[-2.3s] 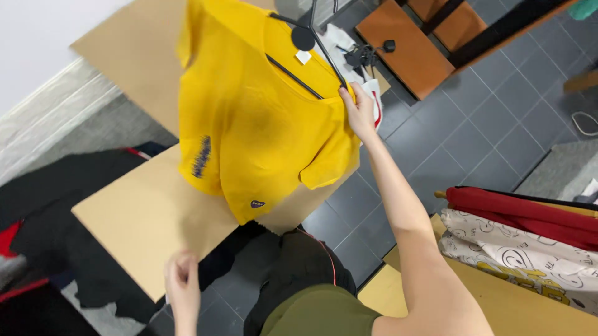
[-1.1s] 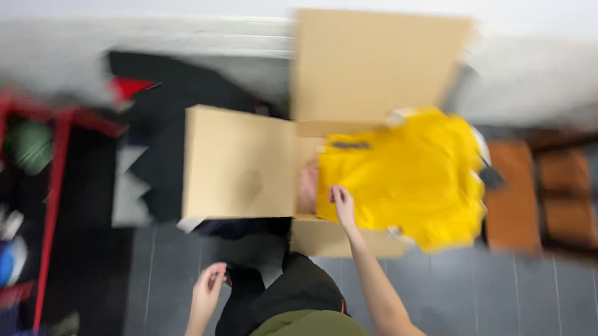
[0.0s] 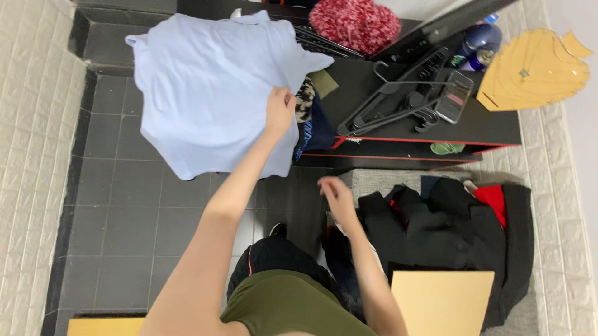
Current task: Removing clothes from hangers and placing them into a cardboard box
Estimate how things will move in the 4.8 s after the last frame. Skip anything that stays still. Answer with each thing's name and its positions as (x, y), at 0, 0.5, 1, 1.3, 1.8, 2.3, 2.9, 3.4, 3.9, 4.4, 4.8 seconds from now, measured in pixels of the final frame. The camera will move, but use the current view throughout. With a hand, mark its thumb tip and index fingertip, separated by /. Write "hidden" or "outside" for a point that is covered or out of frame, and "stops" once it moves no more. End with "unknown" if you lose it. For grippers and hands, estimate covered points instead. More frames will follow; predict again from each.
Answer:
light blue polo shirt: (220, 93) (226, 109) (262, 166) (346, 198) (373, 198) (346, 218) (330, 228) (317, 238) (299, 244) (294, 206) (309, 198)
black plastic hanger: (392, 96) (392, 96) (392, 96) (392, 96) (392, 96) (392, 96) (392, 96) (397, 103) (397, 105) (413, 168) (361, 192)
left hand: (291, 97)/(288, 102) (298, 193)/(296, 197) (211, 186)/(186, 167) (343, 237)/(334, 194) (343, 221)/(343, 210) (377, 252)/(387, 239) (330, 247)/(323, 243) (329, 250)/(331, 258) (305, 250)/(307, 260) (296, 220)/(294, 225) (325, 217)/(322, 218)
right hand: (324, 183)/(320, 181) (262, 72)/(277, 82) (296, 171)/(299, 138) (366, 156)/(356, 158) (423, 177)/(416, 177) (377, 239)/(380, 211) (382, 224)/(374, 218) (414, 100)/(402, 92) (412, 93)/(405, 89) (440, 156)/(438, 147) (369, 196)/(367, 190)

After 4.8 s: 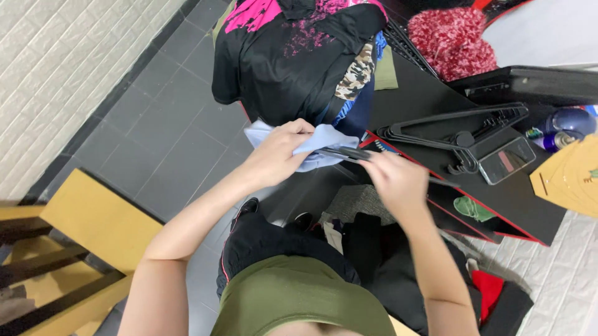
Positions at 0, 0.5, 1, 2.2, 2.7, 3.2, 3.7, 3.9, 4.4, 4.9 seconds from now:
light blue polo shirt: (313, 147) (205, 131) (121, 113) outside outside outside outside outside outside outside
black plastic hanger: (360, 157) (290, 137) (248, 119) (293, 276) outside outside outside outside outside outside
left hand: (313, 147)/(311, 150) (260, 139)/(270, 136) (227, 118)/(228, 87) (279, 288)/(295, 292) outside outside outside outside outside outside
right hand: (364, 163)/(366, 158) (295, 147)/(299, 145) (271, 149)/(288, 151) outside outside outside outside outside outside outside

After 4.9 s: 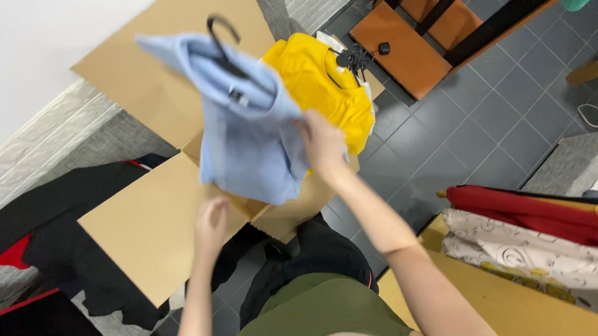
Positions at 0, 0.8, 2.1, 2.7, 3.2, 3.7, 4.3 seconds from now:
light blue polo shirt: (248, 126) (306, 73) (219, 220) hidden hidden hidden hidden
black plastic hanger: (232, 67) (352, 52) hidden hidden hidden hidden hidden
left hand: (223, 206)/(228, 202) (263, 216)/(268, 216) outside outside outside outside outside
right hand: (297, 121)/(308, 126) (358, 87)/(367, 96) outside outside outside outside outside

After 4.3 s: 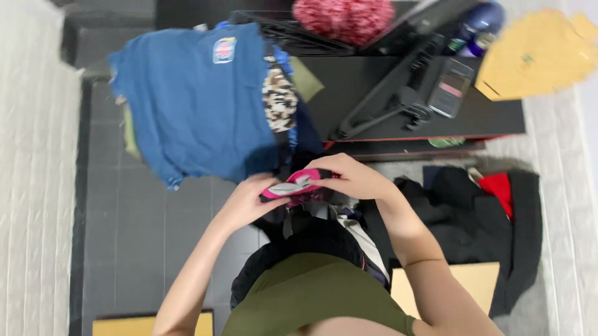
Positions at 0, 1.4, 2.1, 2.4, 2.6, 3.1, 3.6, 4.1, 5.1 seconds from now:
black and pink jersey: (297, 189) (279, 183) (242, 202) (250, 216) (245, 231) (235, 269) (238, 265) (276, 266) (368, 219)
black plastic hanger: (397, 93) (399, 92) (339, 171) (273, 216) (257, 224) (249, 278) (263, 304) (247, 263) (400, 217)
left hand: (288, 202)/(284, 189) (265, 183)/(278, 181) (226, 203)/(236, 206) (234, 229)/(240, 232) (221, 257)/(235, 247) (221, 291)/(228, 275) (226, 323)/(233, 307) (216, 307)/(212, 299) (324, 217)/(324, 203)
right hand: (309, 185)/(298, 175) (451, 124)/(452, 122) (363, 160)/(352, 156) (266, 217)/(257, 212) (260, 224)/(248, 218) (250, 293)/(252, 279) (252, 264)/(260, 249) (377, 238)/(353, 226) (436, 230)/(442, 226)

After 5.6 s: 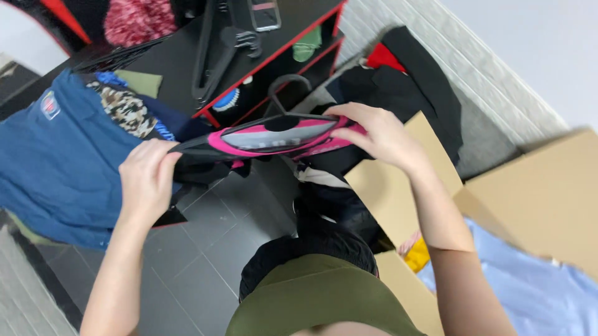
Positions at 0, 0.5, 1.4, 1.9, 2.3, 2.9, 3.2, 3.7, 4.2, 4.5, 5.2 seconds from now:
black and pink jersey: (271, 145) (360, 181) (584, 318) (532, 318) (510, 306) (532, 330) (532, 330) (532, 330) hidden hidden hidden
dark blue T-shirt with a chest logo: (61, 163) (61, 163) (61, 163) (61, 163) (61, 163) (61, 163) (61, 163) (61, 163) (61, 163) (83, 155) (48, 156)
black plastic hanger: (280, 123) (469, 171) outside outside outside hidden hidden hidden hidden hidden hidden
left hand: (179, 150)/(184, 148) (280, 189)/(274, 179) (535, 269)/(545, 262) (444, 309)/(444, 310) (430, 294)/(427, 294) (354, 283)/(353, 281) (291, 290)/(291, 287) (229, 302)/(235, 296) (213, 268)/(215, 265) (189, 228)/(189, 223) (108, 150)/(107, 154)
right hand: (330, 133)/(327, 118) (529, 259)/(521, 248) outside outside outside (495, 289)/(495, 286) (426, 239)/(425, 235) (284, 189)/(280, 190) (126, 122)/(132, 122) (93, 101)/(111, 99) (104, 109)/(109, 115)

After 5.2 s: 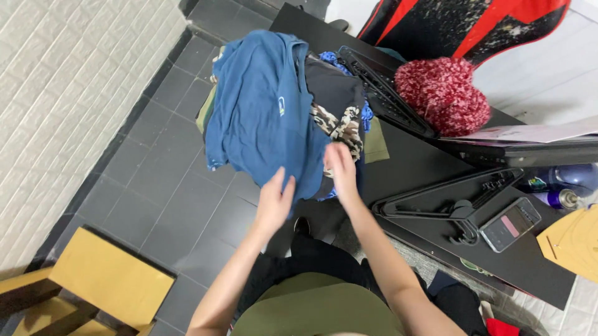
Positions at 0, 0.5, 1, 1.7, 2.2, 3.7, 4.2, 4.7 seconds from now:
dark blue T-shirt with a chest logo: (266, 117) (265, 151) (263, 237) (265, 266) (263, 256) (307, 215) (305, 242) (311, 281)
black plastic hanger: (453, 201) (453, 201) (453, 201) (453, 201) (453, 201) (426, 329) outside outside
left hand: (294, 180)/(289, 170) (262, 255)/(261, 243) (203, 285)/(195, 283) (220, 320)/(228, 310) (277, 291)/(280, 290) (306, 250)/(311, 251) (296, 324)/(298, 317) outside
right hand: (329, 150)/(325, 151) (245, 192)/(241, 172) (199, 303)/(190, 289) (309, 325)/(303, 316) (438, 257)/(433, 259) outside outside outside

